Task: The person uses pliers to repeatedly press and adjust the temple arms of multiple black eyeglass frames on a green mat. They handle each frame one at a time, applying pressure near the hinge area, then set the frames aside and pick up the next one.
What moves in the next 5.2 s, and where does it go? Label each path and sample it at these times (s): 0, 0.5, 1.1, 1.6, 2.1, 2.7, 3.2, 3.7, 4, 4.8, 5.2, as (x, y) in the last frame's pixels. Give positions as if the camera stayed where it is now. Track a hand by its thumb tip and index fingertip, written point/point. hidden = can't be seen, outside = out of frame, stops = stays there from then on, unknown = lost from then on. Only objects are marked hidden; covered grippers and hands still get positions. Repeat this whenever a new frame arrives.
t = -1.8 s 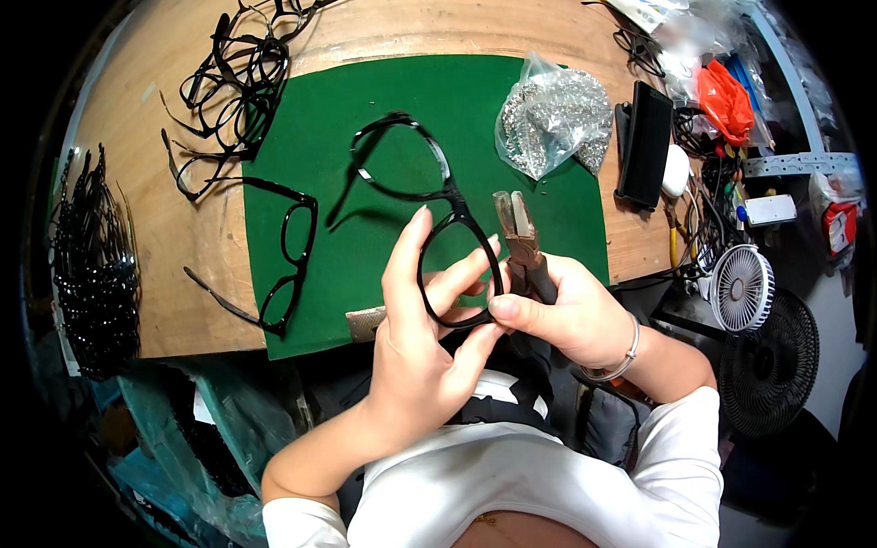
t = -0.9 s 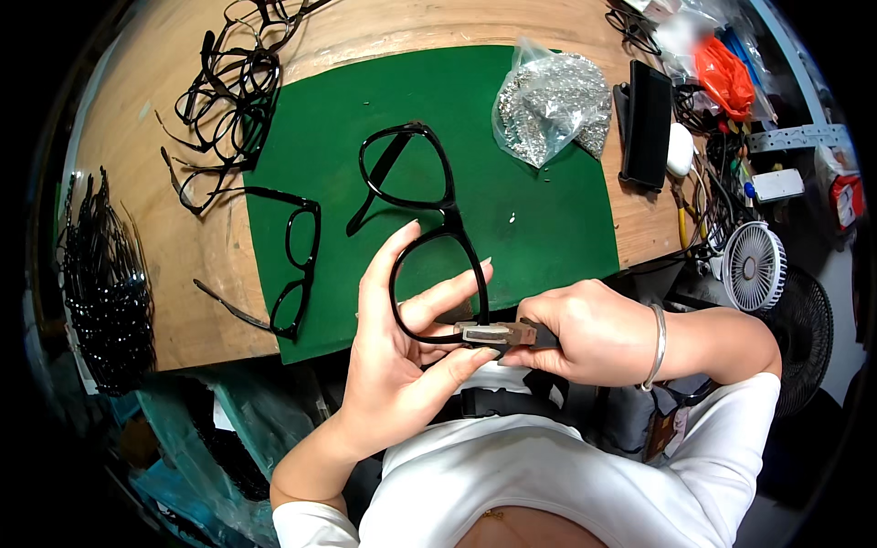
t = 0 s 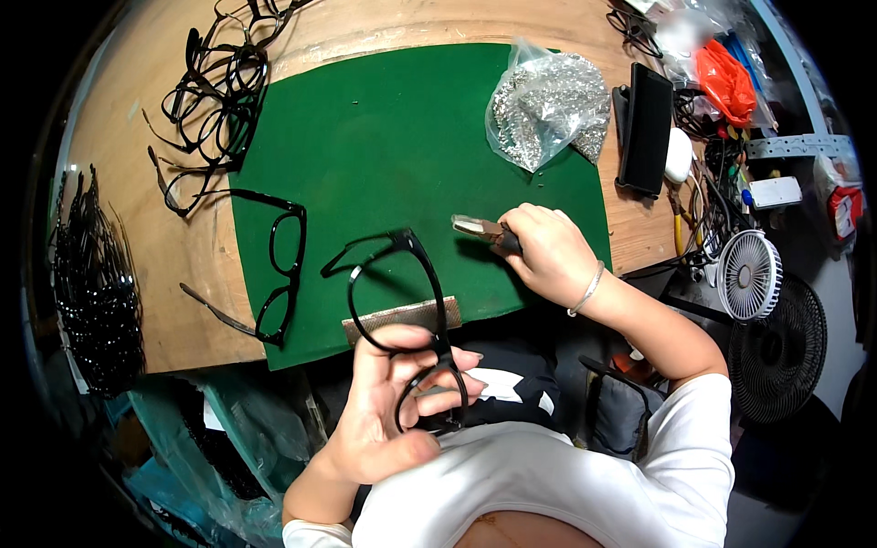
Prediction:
pliers with dark handles: (492, 233) (502, 254) (497, 245) (498, 242) (479, 244) (491, 343) (510, 290) (490, 262) (494, 256) (473, 264) (504, 232)
black eyeglass frame: (438, 342) (445, 306) (459, 335) (459, 334) (446, 341) (434, 365) (438, 357) (310, 243) (404, 272) (260, 296) (260, 296)
black eyeglass frame: hidden hidden hidden hidden hidden hidden hidden hidden hidden (211, 96) (247, 85)
left hand: (447, 413)/(417, 332) (469, 349)/(443, 293) (478, 378)/(463, 307) (480, 380)/(460, 308) (465, 388)/(446, 313) (442, 414)/(455, 353) (451, 398)/(454, 335) (326, 276)/(316, 243) (415, 347)/(395, 283) (244, 124)/(225, 126) (175, 125)/(211, 129)
right hand: (510, 247)/(511, 232) (459, 290)/(468, 288) (470, 297)/(477, 303) (475, 297)/(475, 297) (459, 303)/(461, 305) (492, 383)/(504, 362) (505, 323)/(514, 298) (488, 284)/(497, 261) (483, 283)/(493, 260) (477, 288)/(487, 265) (506, 251)/(510, 222)

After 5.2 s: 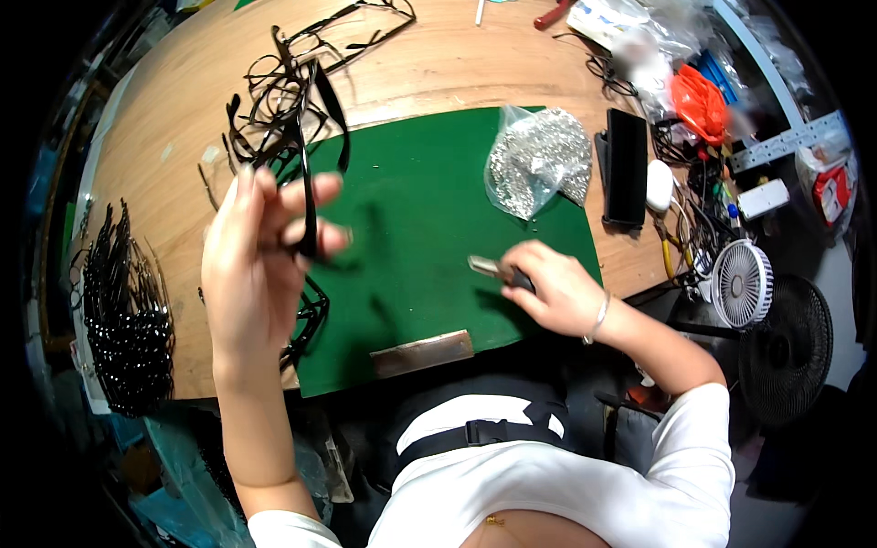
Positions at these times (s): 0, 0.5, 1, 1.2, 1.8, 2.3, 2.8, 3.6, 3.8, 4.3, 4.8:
pliers with dark handles: (504, 273) (485, 284) (506, 231) (497, 233) (500, 282) (492, 311) (496, 380) (506, 302) (499, 251) (491, 260) (504, 296)
black eyeglass frame: (304, 158) (389, 289) (388, 289) (398, 276) (406, 274) (425, 272) (424, 282) (427, 340) (435, 334) (459, 344) (457, 335)
left hand: (246, 181)/(277, 188) (437, 376)/(366, 308) (456, 382)/(359, 303) (467, 370)/(367, 293) (477, 356)/(394, 296) (476, 380)/(396, 291) (464, 391)/(389, 294) (462, 418)/(403, 342) (467, 408)/(416, 333) (472, 386)/(457, 339) (479, 379)/(451, 331)
right hand: (507, 289)/(509, 264) (505, 295)/(508, 253) (510, 248)/(517, 239) (508, 250)/(514, 237) (475, 338)/(480, 333) (473, 362)/(462, 359) (499, 411)/(507, 395) (513, 312)/(518, 265) (507, 277)/(510, 260) (510, 280)/(509, 263) (467, 326)/(475, 323)

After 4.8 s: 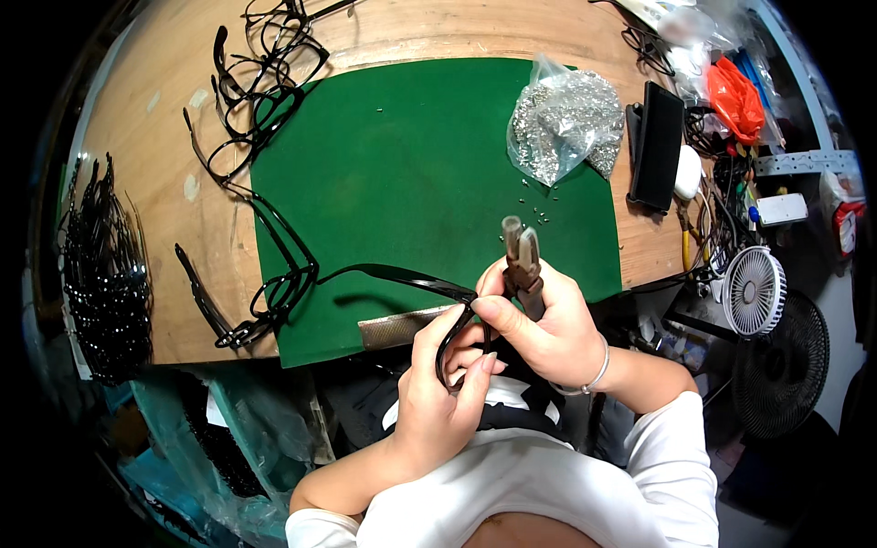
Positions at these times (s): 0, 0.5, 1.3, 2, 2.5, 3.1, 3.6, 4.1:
pliers with dark handles: (523, 273) (517, 264) (518, 335) (484, 294) (506, 355) (507, 339) (500, 269) (496, 262)
black eyeglass frame: (463, 312) (452, 357) (442, 363) (450, 368) (442, 367) (454, 363) (334, 306) (312, 363)
left hand: (482, 363)/(456, 306) (471, 397)/(459, 326) (459, 410)/(461, 348) (471, 408)/(470, 346) (448, 419)/(456, 358) (458, 411)/(463, 349) (368, 327)/(360, 292) (251, 234)/(226, 202)
right hand: (478, 304)/(486, 301) (493, 332)/(491, 325) (515, 364)/(522, 344) (465, 333)/(475, 336) (502, 386)/(508, 368) (511, 371)/(528, 352) (497, 296)/(500, 278) (491, 290)/(496, 275)

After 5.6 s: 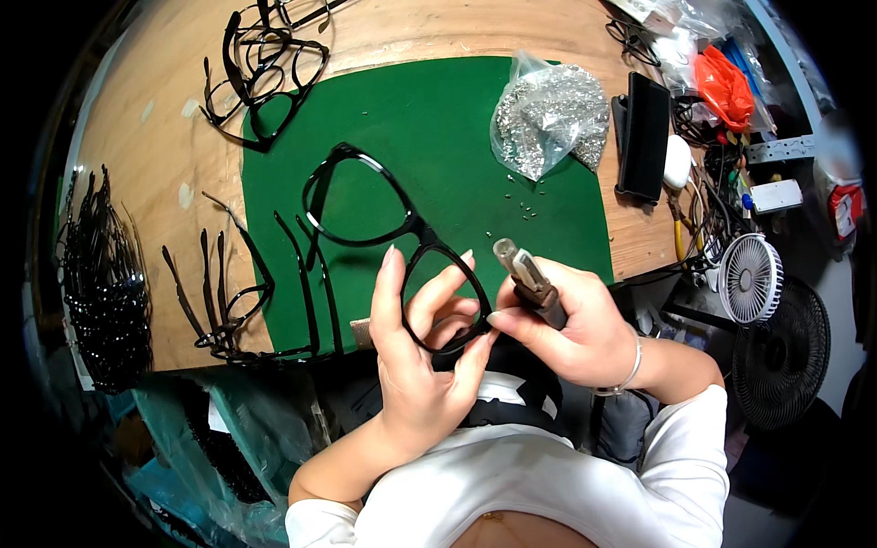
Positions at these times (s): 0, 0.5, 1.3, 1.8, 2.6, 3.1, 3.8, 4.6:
pliers with dark handles: (533, 286) (507, 265) (498, 357) (514, 280) (469, 222) (495, 261) (490, 245) (504, 331)
black eyeglass frame: (418, 229) (434, 223) (412, 241) (407, 223) (439, 321) (447, 309) (451, 337) (425, 357)
left hand: (485, 336)/(395, 250) (493, 347)/(395, 236) (458, 369)/(371, 254) (457, 343)/(375, 236) (445, 365)/(450, 358) (473, 352)/(447, 292) (474, 385)/(460, 303) (443, 415)/(449, 346)
right hand: (498, 323)/(505, 305) (484, 330)/(496, 328) (496, 390)/(516, 365) (511, 311)/(508, 274) (491, 246)/(494, 226) (468, 294)/(475, 280) (473, 297)/(477, 309) (500, 369)/(500, 357)

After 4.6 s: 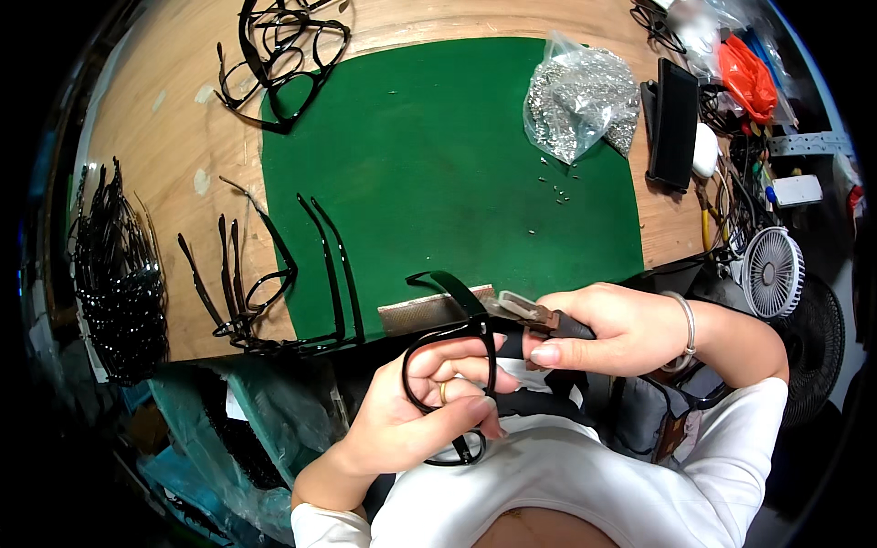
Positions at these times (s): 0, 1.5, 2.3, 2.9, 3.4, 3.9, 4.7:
pliers with dark handles: (541, 319) (542, 322) (535, 311) (516, 243) (503, 245) (512, 242) (551, 206)
black eyeglass frame: (326, 347) (326, 347) (326, 347) (326, 347) (307, 292) (291, 288) (262, 282)
black eyeglass frame: (466, 348) (467, 343) (476, 344) (406, 360) (298, 290) (287, 290) (271, 291)
black eyeglass frame: (302, 82) (302, 82) (302, 82) (302, 82) (302, 82) (296, 72) (418, 234)
left hand: (477, 408)/(485, 335) (478, 400)/(482, 328) (485, 391)/(488, 324) (426, 408)/(422, 362) (309, 305)/(274, 272) (283, 100)/(263, 93) (468, 337)/(380, 253)
right hand: (538, 359)/(535, 346) (541, 355)/(535, 334) (544, 348)/(550, 315) (509, 272)/(516, 254) (500, 270)/(507, 247) (507, 269)/(515, 250) (558, 229)/(564, 214)

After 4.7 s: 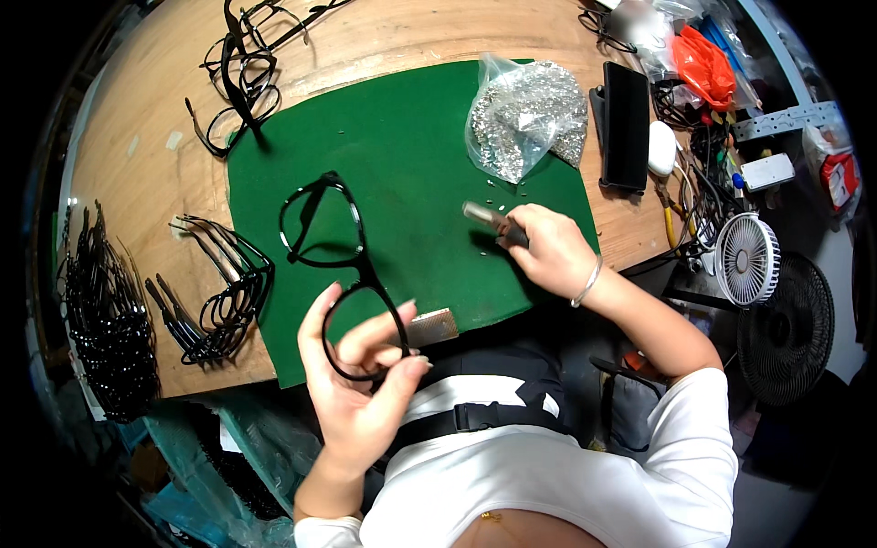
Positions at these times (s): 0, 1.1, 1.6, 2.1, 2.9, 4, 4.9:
pliers with dark handles: (502, 225) (467, 277) (477, 369) (461, 351) (476, 245) (469, 255) (523, 206)
black eyeglass frame: (363, 270) (407, 237) (367, 260) (370, 256) (413, 349) (437, 334) (429, 308)
left hand: (418, 359)/(333, 289) (467, 352)/(374, 254) (431, 385)/(334, 277) (438, 374)/(338, 270) (419, 447)/(393, 330) (457, 378)/(435, 315) (453, 349)/(427, 297)
right hand: (510, 246)/(515, 231) (449, 338)/(457, 336) (475, 412)/(477, 384) (464, 383)/(474, 340) (498, 261)/(496, 243) (437, 309)/(443, 304) (529, 227)/(533, 210)

